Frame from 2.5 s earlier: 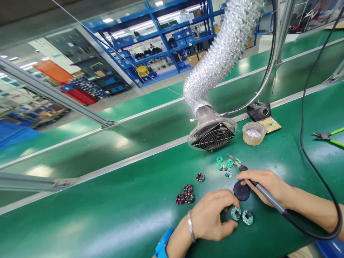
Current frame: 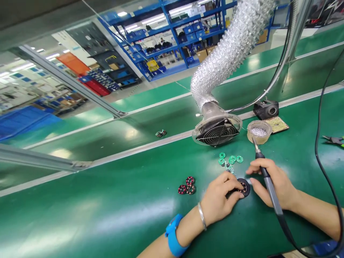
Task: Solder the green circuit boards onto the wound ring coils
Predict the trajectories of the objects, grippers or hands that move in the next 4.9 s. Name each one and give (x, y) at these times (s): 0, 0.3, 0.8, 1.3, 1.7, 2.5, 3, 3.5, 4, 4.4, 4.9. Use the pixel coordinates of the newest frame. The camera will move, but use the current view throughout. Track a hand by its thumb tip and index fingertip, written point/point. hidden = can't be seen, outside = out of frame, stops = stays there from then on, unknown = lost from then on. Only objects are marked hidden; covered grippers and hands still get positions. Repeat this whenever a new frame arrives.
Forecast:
soldering iron: (268, 183) (260, 201) (263, 195) (269, 189) (262, 189) (257, 187) (255, 193) (253, 189) (257, 199) (282, 203) (282, 207)
green ring circuit board: (230, 169) (230, 169) (230, 169) (230, 172) (237, 180) (241, 189) stops
left hand: (246, 196)/(245, 190) (237, 189)/(235, 192) (238, 187)/(239, 194) (231, 176)/(232, 169) (239, 182)/(231, 187) (239, 198)/(246, 200) (232, 189)/(235, 190) (236, 191)/(238, 194) stops
right hand: (254, 178)/(251, 167) (248, 194)/(241, 189) (251, 195)/(244, 191) (251, 182)/(248, 175) (243, 187)/(243, 181) (249, 189)/(239, 182) (247, 193)/(235, 188) (246, 190)/(234, 184) (250, 197)/(237, 194) (267, 200)/(250, 185) (269, 206)/(252, 200)

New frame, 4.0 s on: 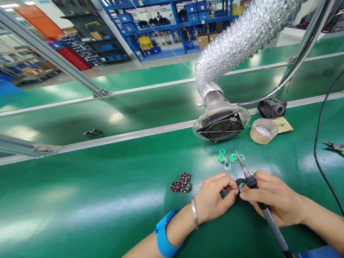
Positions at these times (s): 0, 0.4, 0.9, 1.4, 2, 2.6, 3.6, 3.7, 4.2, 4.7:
soldering iron: (262, 204) (296, 213) (297, 219) (299, 218) (264, 200) (265, 207) (294, 212) (294, 212) (296, 205) (265, 198)
left hand: (234, 191)/(237, 195) (234, 192)/(237, 195) (235, 193)/(237, 195) (235, 193)/(237, 195) (236, 196)/(239, 198) (235, 194)/(235, 197) (233, 195)/(236, 198) (233, 195)/(236, 199) (235, 197)/(236, 196) (247, 200)/(241, 194)
right hand: (254, 201)/(241, 198) (275, 206)/(260, 191) (278, 214)/(263, 208) (280, 213)/(267, 208) (250, 189)/(238, 186) (252, 194)/(238, 193) (276, 213)/(262, 206) (276, 213)/(262, 206) (283, 204)/(269, 192) (250, 192)/(241, 183)

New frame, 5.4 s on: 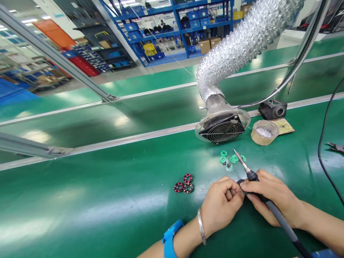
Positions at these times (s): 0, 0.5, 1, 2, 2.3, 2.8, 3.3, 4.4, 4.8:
soldering iron: (267, 201) (267, 204) (286, 207) (296, 209) (295, 209) (292, 210) (298, 203) (271, 192) (267, 196)
left hand: (241, 195)/(241, 199) (239, 194)/(240, 199) (235, 197)/(238, 201) (235, 197)/(238, 201) (236, 197)/(238, 200) (236, 197)/(239, 201) (236, 198)/(239, 200) (243, 194)/(245, 192) (239, 194)/(240, 189)
right hand: (253, 194)/(242, 190) (252, 195)/(241, 195) (267, 201)/(251, 187) (280, 209)/(266, 202) (279, 208)/(265, 203) (278, 211)/(263, 206) (282, 199)/(270, 192) (255, 194)/(248, 185) (250, 194)/(243, 187)

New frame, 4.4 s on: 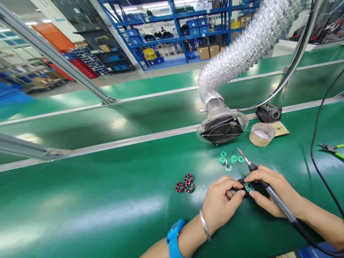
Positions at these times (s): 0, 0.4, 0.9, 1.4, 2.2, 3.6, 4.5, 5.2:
soldering iron: (268, 189) (264, 193) (269, 193) (265, 190) (263, 191) (264, 193) (280, 185) (267, 194)
wound ring coil: (249, 188) (244, 190) (247, 190) (252, 214) (249, 214) stops
green ring circuit board: (249, 187) (244, 189) (247, 189) (252, 213) stops
wound ring coil: (189, 187) (189, 187) (189, 187) (189, 187) (184, 205) (243, 187) stops
green ring circuit board: (233, 159) (233, 159) (233, 159) (233, 159) (233, 159) (233, 159) (233, 159) (232, 177)
left hand: (242, 193)/(244, 190) (239, 193)/(240, 187) (246, 197)/(247, 195) (252, 231)/(253, 217) (181, 212)/(198, 188) (237, 193)/(242, 191) (223, 168)/(226, 168) (232, 181)/(237, 170)
right hand: (253, 191)/(247, 183) (249, 192)/(242, 185) (253, 191)/(245, 184) (254, 185)/(246, 181) (252, 186)/(243, 184) (253, 187)/(245, 185) (256, 183)/(258, 175) (252, 187)/(245, 183)

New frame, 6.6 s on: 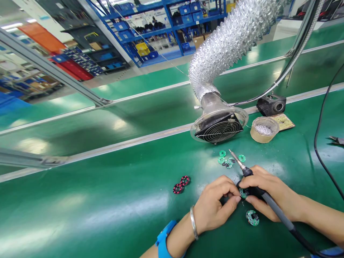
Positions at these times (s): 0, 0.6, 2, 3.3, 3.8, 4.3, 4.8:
soldering iron: (263, 195) (262, 193) (294, 211) (298, 214) (298, 216) (298, 208) (264, 201)
right hand: (252, 195)/(242, 191) (252, 197)/(240, 190) (274, 204)/(259, 189) (277, 214)/(265, 208) (278, 216)/(265, 209) (276, 203)/(262, 191) (250, 195)/(238, 190)

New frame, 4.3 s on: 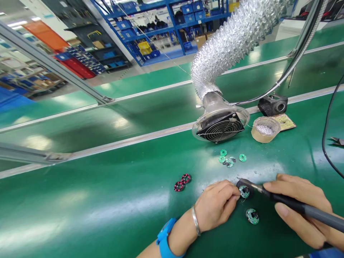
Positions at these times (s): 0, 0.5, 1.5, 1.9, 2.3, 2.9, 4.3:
soldering iron: (298, 207) (264, 200) (263, 196) (270, 207) (268, 207) (299, 214) (299, 218)
right hand: (276, 202)/(263, 190) (251, 194)/(239, 188) (250, 194)/(239, 187) (255, 198)/(242, 198) (254, 199)/(241, 200) (278, 212)/(264, 204) (279, 216)/(266, 212)

